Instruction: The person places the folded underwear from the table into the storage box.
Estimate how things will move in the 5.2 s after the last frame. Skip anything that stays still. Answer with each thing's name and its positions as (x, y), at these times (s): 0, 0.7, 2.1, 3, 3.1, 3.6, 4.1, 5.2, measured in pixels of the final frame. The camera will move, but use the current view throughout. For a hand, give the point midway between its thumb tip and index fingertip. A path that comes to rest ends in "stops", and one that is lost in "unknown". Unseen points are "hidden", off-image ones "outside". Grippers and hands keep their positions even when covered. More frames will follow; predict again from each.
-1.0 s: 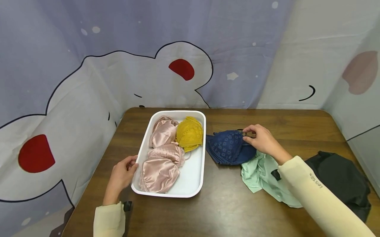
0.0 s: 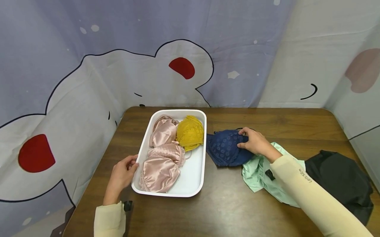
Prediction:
navy blue lace bra: (229, 148) (224, 151) (230, 135) (211, 134) (206, 139) (191, 157) (186, 164) (181, 170)
right hand: (235, 139) (227, 140) (236, 125) (223, 127) (217, 130) (197, 146) (192, 154) (193, 159)

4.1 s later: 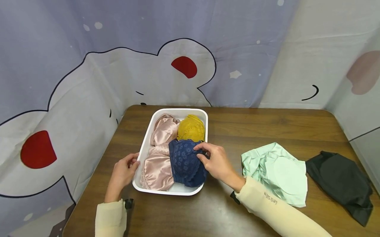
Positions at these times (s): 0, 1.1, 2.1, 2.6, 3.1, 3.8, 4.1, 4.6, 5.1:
right hand: (194, 152) (195, 158) (245, 149) (270, 152) (282, 162) (279, 166) (277, 166) (277, 164) (276, 158)

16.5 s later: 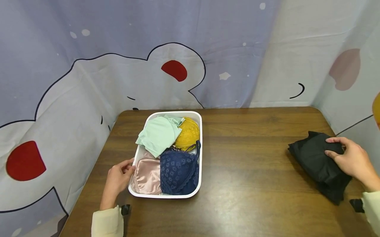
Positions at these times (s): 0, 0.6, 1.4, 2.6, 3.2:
black bra: (320, 163) (306, 144) (288, 131) (235, 113) hidden
right hand: (322, 146) (316, 132) (301, 119) (251, 102) unknown

